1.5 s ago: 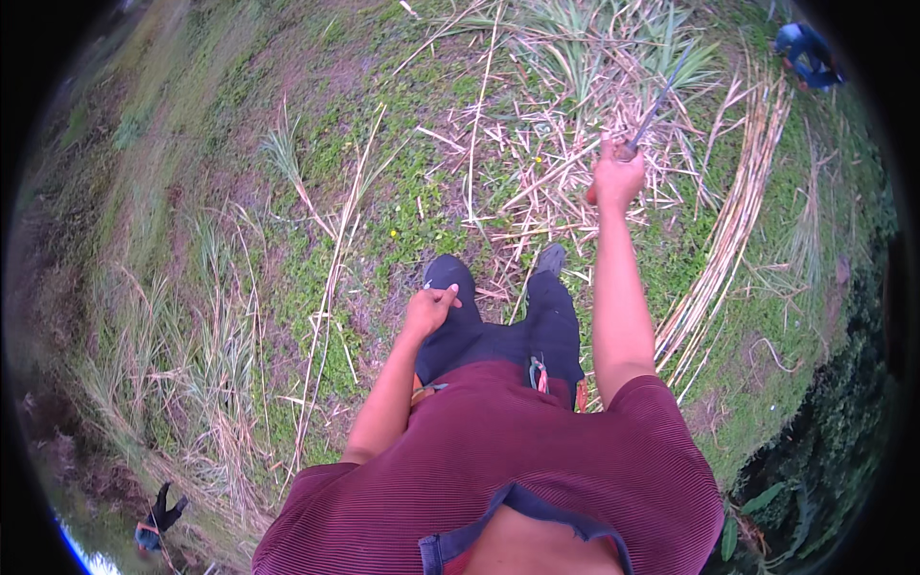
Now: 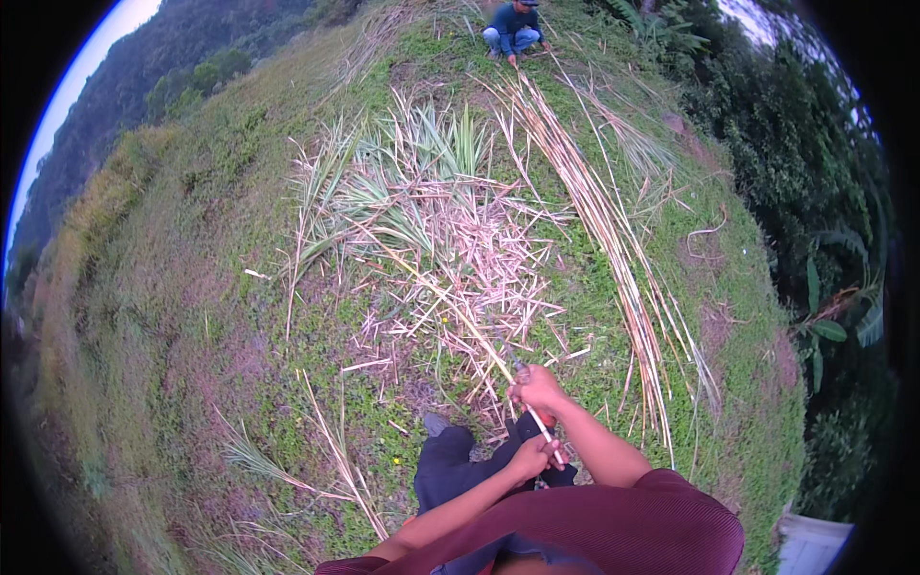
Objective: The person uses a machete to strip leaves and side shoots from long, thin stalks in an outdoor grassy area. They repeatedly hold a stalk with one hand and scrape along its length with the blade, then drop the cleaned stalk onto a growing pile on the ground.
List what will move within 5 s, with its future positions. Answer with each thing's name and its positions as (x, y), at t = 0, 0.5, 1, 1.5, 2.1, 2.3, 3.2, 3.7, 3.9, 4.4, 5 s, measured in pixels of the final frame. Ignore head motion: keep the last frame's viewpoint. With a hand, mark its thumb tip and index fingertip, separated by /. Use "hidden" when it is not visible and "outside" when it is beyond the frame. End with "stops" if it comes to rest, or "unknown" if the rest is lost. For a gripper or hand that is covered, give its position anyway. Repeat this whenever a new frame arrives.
machete with orange handle: (529, 391) (608, 451) (670, 476) (656, 465) (677, 434) (679, 429) (662, 445) (652, 455) (619, 443) (514, 501) (456, 559)
long thin yellowish stalk: (463, 313) (527, 360) (619, 314) (608, 340) (640, 331) (641, 335) (578, 434) stops
left hand: (558, 440)/(561, 450) (534, 361)/(548, 365) (652, 381)/(658, 390) (594, 391)/(588, 392) (483, 451)/(480, 453) (500, 434)/(488, 435) (573, 519)/(575, 509) (599, 532)/(596, 527) (574, 533)/(574, 528) outside outside
right hand: (510, 388)/(516, 384) (619, 500)/(629, 493) (641, 500)/(654, 497) (642, 471)/(651, 474) (661, 445)/(667, 449) (659, 447)/(663, 451) (668, 484)/(670, 487) (668, 442)/(666, 443) (637, 438)/(638, 438) (526, 447)/(537, 447) (482, 568)/(481, 565)

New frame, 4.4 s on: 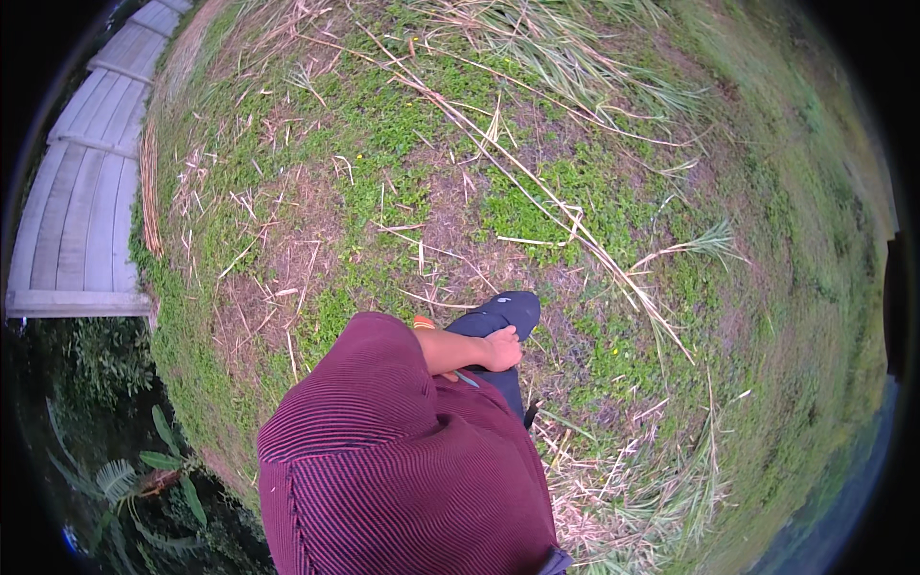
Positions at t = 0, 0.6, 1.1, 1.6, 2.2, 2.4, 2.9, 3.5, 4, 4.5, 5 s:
machete with orange handle: (530, 415) (581, 361) (533, 337) (476, 328) (524, 308) (558, 266) (558, 238) (581, 320) (616, 307) (670, 301) (783, 388)
long pale cane stalk: (525, 172) (525, 172) (527, 199) (544, 229) (486, 123) (448, 65) (461, 73) (525, 178) (563, 231) (661, 297) (684, 317)
left hand: (506, 364)/(503, 360) (535, 223)/(531, 220) (511, 188)/(511, 185) (456, 155)/(457, 155) (470, 124)/(471, 125) (489, 97)/(493, 95) (493, 116)/(496, 115) (447, 104)/(449, 102) (417, 100)/(431, 95) (583, 234)/(568, 231) (579, 213)/(558, 209)
right hand: (551, 492)/(537, 488) (560, 372)/(564, 379) (516, 333)/(515, 341) (445, 313)/(440, 323) (492, 287)/(484, 292) (519, 265)/(516, 273) (529, 237)/(521, 249) (579, 285)/(559, 302) (602, 254)/(595, 266) (610, 253)/(609, 266) (721, 413)/(706, 445)

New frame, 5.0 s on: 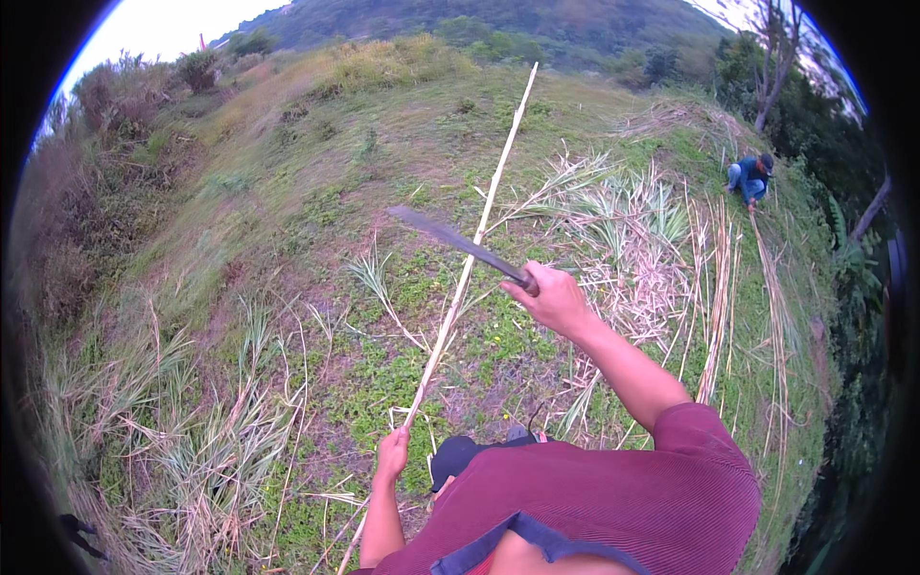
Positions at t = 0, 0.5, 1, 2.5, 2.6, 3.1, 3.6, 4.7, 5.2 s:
machete with orange handle: (467, 247) hidden hidden (415, 319) (413, 318) (467, 347) (474, 325) (426, 408) (448, 399)
long pale cane stalk: (448, 319) (379, 376) (351, 364) (58, 430) (100, 509) (344, 406) (335, 422) (419, 365) (408, 412)
left hand: (405, 427)/(407, 442) (356, 436)/(359, 461) (337, 405)/(340, 428) unknown
right hand: (503, 294)/(527, 289) (598, 247)/(603, 255) (567, 418)/(576, 426) (427, 339)/(434, 354) (425, 342)/(433, 355) (442, 353)/(452, 356) (454, 347)/(464, 349) (453, 441)/(470, 439) (471, 420)/(482, 415)

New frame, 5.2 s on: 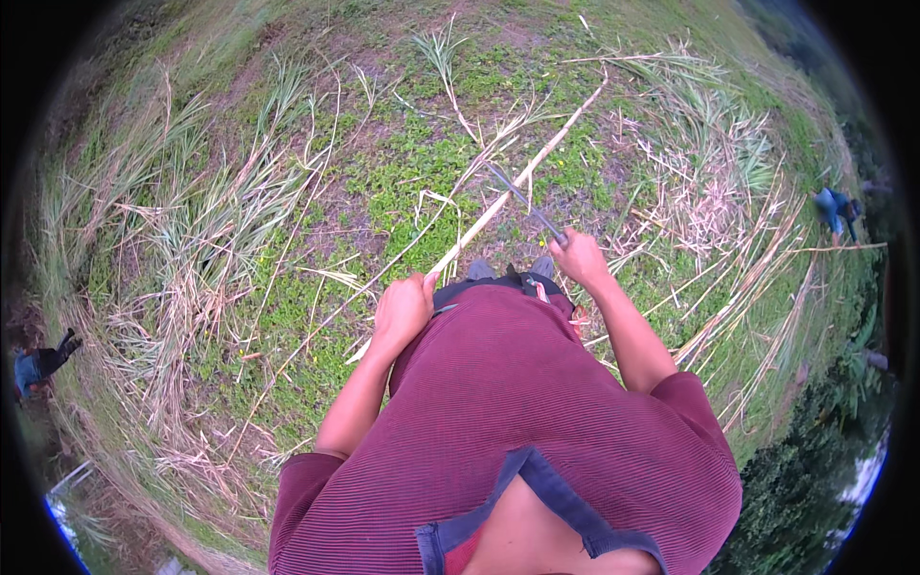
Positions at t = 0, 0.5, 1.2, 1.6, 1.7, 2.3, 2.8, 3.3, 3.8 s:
machete with orange handle: (532, 210) (536, 184) (532, 214) (586, 183) (560, 178) (529, 217) (579, 217) (519, 185) (464, 142)
long pale cane stalk: (492, 210) (510, 201) (510, 198) (505, 234) (475, 236) (448, 274) (431, 257) (343, 242) (372, 218)
left hand: (436, 274)/(422, 291) (434, 303)/(422, 320) (445, 292)/(441, 310) (401, 349)/(394, 362) (377, 362)/(367, 374) (305, 388)/(287, 395) (251, 413)/(228, 430) (290, 296)/(285, 289) (276, 366)/(254, 352)
right hand: (550, 245)/(560, 244) (559, 232)/(571, 228) (547, 262)/(561, 258) (576, 219)/(586, 219) (568, 220)/(578, 219) (542, 262)/(552, 257) (576, 241)/(583, 248) (503, 185)/(504, 204) (423, 172)/(444, 160)

